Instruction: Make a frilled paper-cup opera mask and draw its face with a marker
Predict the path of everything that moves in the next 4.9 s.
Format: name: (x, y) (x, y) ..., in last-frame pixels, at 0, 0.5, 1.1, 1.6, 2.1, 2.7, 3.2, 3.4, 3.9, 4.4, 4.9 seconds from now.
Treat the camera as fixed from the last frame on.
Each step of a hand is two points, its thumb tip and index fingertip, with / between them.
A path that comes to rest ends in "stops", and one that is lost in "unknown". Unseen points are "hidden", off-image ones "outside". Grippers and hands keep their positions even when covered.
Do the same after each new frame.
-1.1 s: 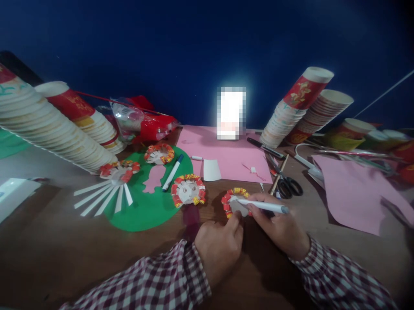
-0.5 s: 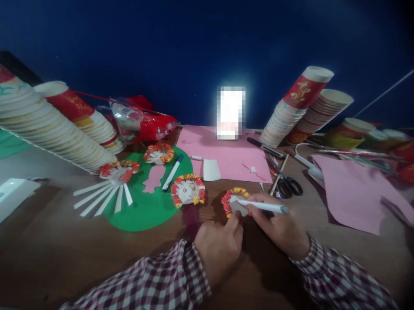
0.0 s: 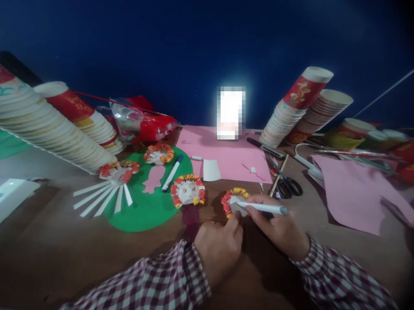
white marker pen: (263, 207) (268, 203) (284, 210) (280, 206) (274, 209) (272, 209) (272, 209) (271, 209) (271, 209) (271, 209) (267, 212)
right hand: (251, 208)/(247, 203) (258, 205)/(254, 200) (268, 210)/(264, 201) (266, 208)/(263, 203) (260, 210)/(256, 205) (258, 210)/(256, 208) (258, 211)/(256, 208) (258, 211)/(256, 208) (258, 210)/(255, 207) (257, 210)/(255, 206) (256, 214)/(253, 211)

